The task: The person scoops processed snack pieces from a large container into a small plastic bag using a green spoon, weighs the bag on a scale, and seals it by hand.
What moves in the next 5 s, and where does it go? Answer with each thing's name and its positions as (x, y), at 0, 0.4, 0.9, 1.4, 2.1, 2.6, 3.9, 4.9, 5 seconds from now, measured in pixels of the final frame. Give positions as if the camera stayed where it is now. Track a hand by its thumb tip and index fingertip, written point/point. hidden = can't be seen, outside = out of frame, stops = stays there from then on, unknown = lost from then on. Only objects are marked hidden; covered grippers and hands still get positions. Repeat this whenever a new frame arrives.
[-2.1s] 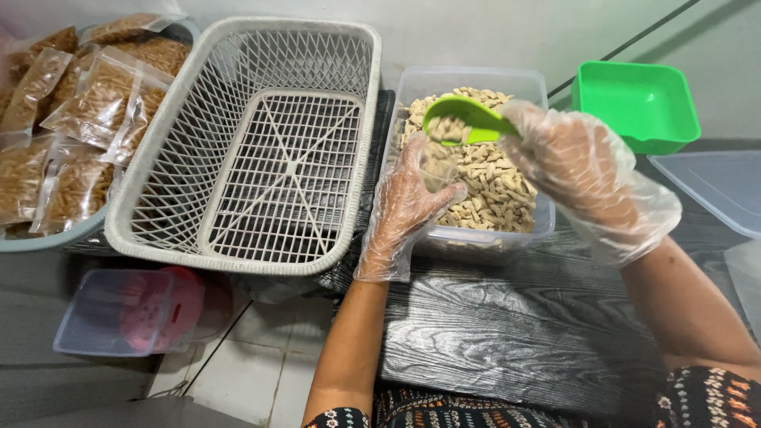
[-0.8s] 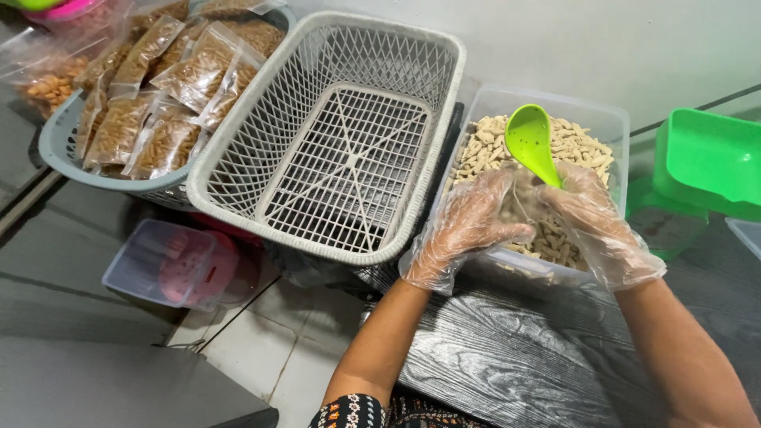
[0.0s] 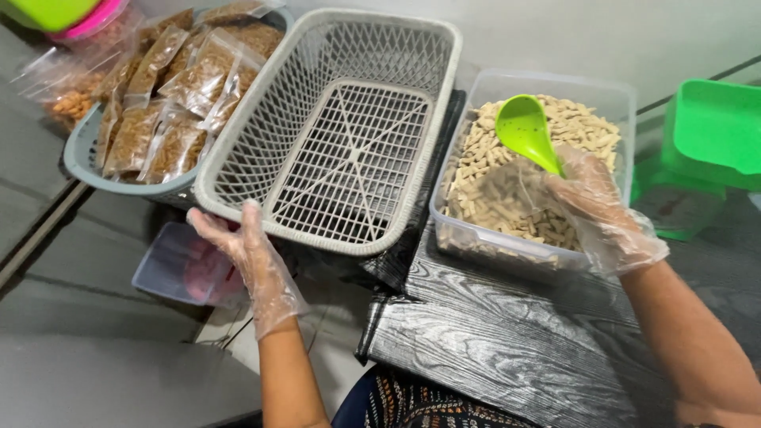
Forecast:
green plastic spoon: (527, 132) (522, 138) (524, 143) (526, 148) (533, 154) (537, 152) (538, 150) (549, 140) (546, 143)
small clear plastic bag: (530, 188) (524, 191) (524, 200) (525, 202) (536, 205) (541, 203) (541, 204) (543, 195) (540, 196)
empty gray lattice basket: (339, 134) (340, 135) (351, 138) (358, 143) (358, 143) (358, 143) (335, 136) stops
left hand: (252, 202)/(192, 211) (258, 202)/(222, 193) (220, 203)/(207, 198) (226, 144)/(216, 132) (230, 119)/(206, 148) (224, 115)/(202, 135) (292, 240)/(279, 233) (360, 247)/(349, 257) (363, 252)/(355, 265)
right hand: (543, 182)/(537, 173) (526, 187)/(527, 173) (529, 196)/(530, 181) (530, 187)/(533, 185) (537, 189)/(536, 190) (537, 186)/(540, 184) (536, 204)/(540, 188) (552, 187)/(557, 169) (550, 188)/(555, 171)

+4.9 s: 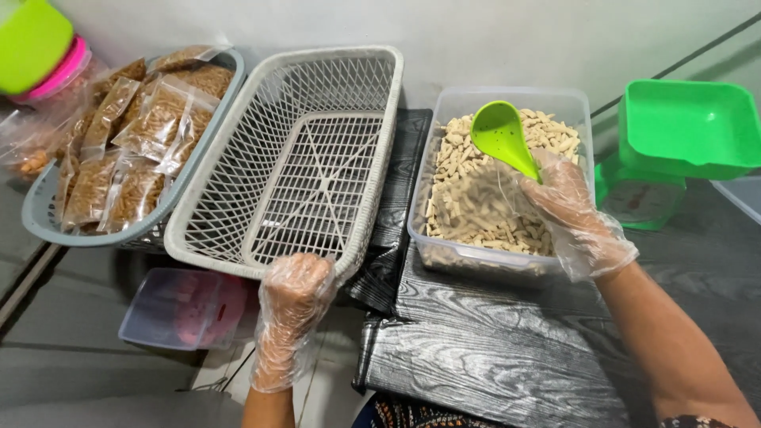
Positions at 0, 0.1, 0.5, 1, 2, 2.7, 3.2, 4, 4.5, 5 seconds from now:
green plastic spoon: (503, 137) (500, 140) (491, 139) (506, 137) (504, 135) (461, 159) (476, 177) (520, 172) (494, 137) (466, 184)
small clear plastic bag: (508, 190) (505, 192) (497, 190) (512, 188) (499, 186) (457, 169) (458, 173) (464, 170) stops
left hand: (332, 267)/(323, 280) (333, 272)/(328, 287) (341, 269)/(335, 284) (352, 256)/(340, 273) (520, 226)/(497, 167) (488, 194)/(446, 135) (486, 192)/(451, 138) (490, 204)/(455, 136) (493, 197)/(457, 145) (497, 198)/(459, 137)
right hand: (515, 181)/(517, 164) (513, 182)/(515, 166) (498, 184)/(500, 169) (515, 175)/(522, 164) (513, 175)/(519, 152) (475, 170)/(476, 171) (535, 206)/(535, 206) (558, 177)/(552, 171) (600, 152)/(576, 144) (528, 188)/(514, 180)

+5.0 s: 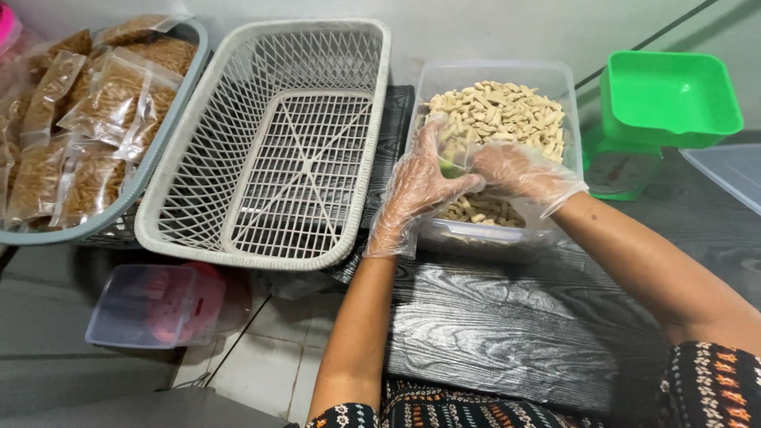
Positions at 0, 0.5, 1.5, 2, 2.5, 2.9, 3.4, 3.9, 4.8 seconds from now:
green plastic spoon: (454, 166) (491, 193) (488, 115) (485, 125) (489, 195) (499, 196) (526, 123) (485, 118) (494, 194)
right hand: (518, 169)/(503, 161) (550, 161)/(519, 182) (594, 130)/(566, 127) (571, 180)/(564, 164) (519, 205)/(519, 206) (539, 196)/(528, 177) (567, 142)/(564, 149) (533, 119)/(542, 137) (524, 200)/(515, 201)

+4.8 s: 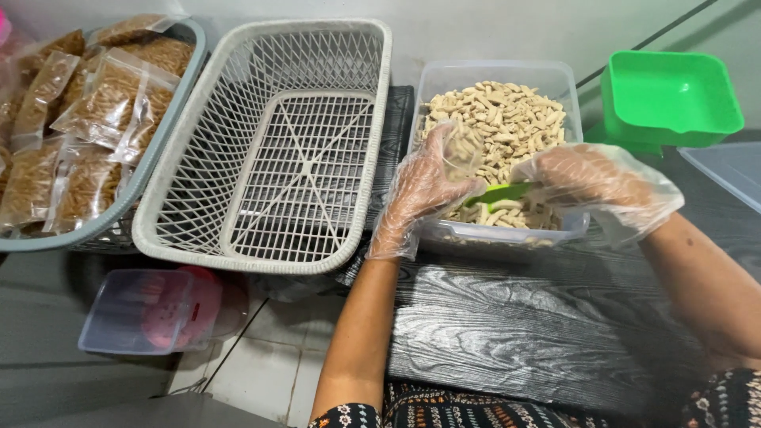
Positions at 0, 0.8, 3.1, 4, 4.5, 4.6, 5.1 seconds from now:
green plastic spoon: (497, 194) (530, 118) (512, 110) (462, 198) (493, 203) (496, 202) (534, 130)
right hand: (527, 199)/(518, 200) (578, 126)/(571, 126) (571, 105)/(573, 117) (493, 176)/(501, 175) (529, 198)/(520, 193) (531, 195)/(521, 183) (582, 143)/(572, 138)

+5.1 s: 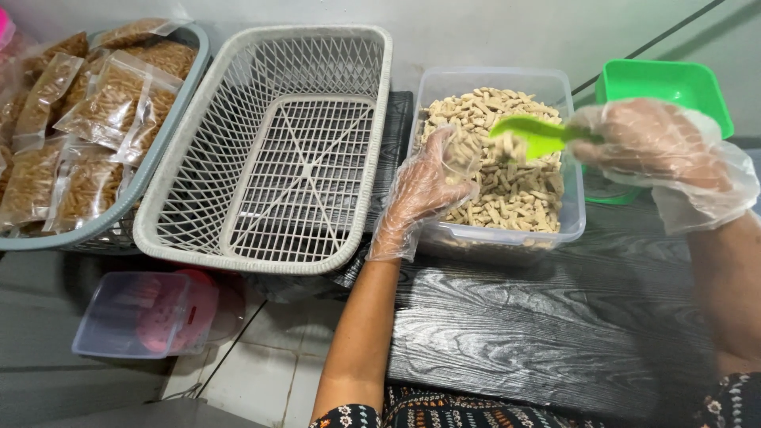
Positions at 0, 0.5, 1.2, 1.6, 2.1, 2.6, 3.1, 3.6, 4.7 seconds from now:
green plastic spoon: (531, 134) (479, 119) (458, 184) (477, 208) (478, 211) (474, 212) (471, 215) (470, 213) (457, 207)
small clear plastic bag: (459, 157) (459, 159) (459, 155) (460, 155) (461, 155) (460, 153) (458, 150) (452, 146) (447, 142)
left hand: (474, 185)/(453, 127) (475, 191)/(453, 134) (480, 187)/(456, 129) (476, 187)/(455, 130) (476, 187)/(455, 130) (479, 187)/(455, 129) (477, 183)/(452, 126) (474, 179)/(445, 118) (482, 172)/(439, 103)
right hand: (578, 147)/(569, 142) (540, 140)/(545, 123) (512, 182)/(508, 180) (532, 191)/(532, 183) (523, 215)/(519, 197) (511, 215)/(503, 202) (501, 225)/(496, 211) (502, 222)/(489, 208) (478, 203)/(474, 198)

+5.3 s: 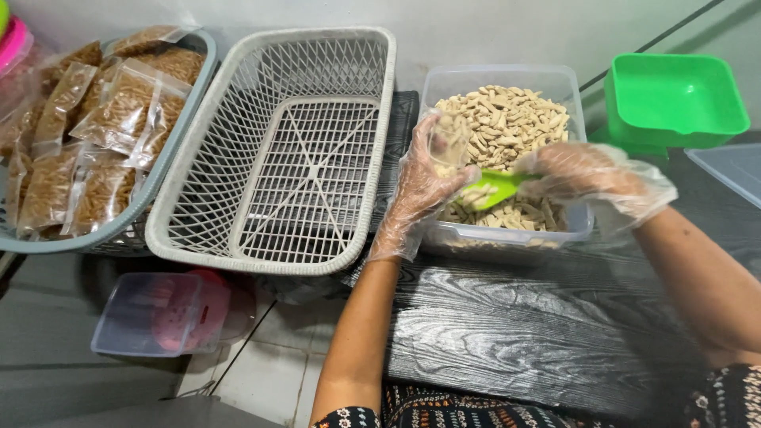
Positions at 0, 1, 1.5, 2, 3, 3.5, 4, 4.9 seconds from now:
green plastic spoon: (492, 189) (497, 130) (501, 206) (508, 214) (488, 112) (502, 112) (476, 213) (476, 213)
small clear plastic bag: (448, 144) (458, 155) (460, 151) (460, 153) (458, 153) (458, 152) (453, 149) (475, 146)
left hand: (479, 171)/(437, 110) (488, 178)/(451, 122) (484, 178)/(452, 123) (484, 179)/(452, 124) (487, 181)/(452, 127) (488, 182)/(452, 121) (492, 174)/(446, 119) (493, 193)/(470, 130)
right hand: (518, 193)/(524, 191) (498, 149)/(542, 151) (519, 187)/(524, 194) (544, 213)/(535, 208) (557, 112)/(568, 137) (549, 185)/(551, 173) (475, 210)/(470, 169) (471, 145)/(476, 115)

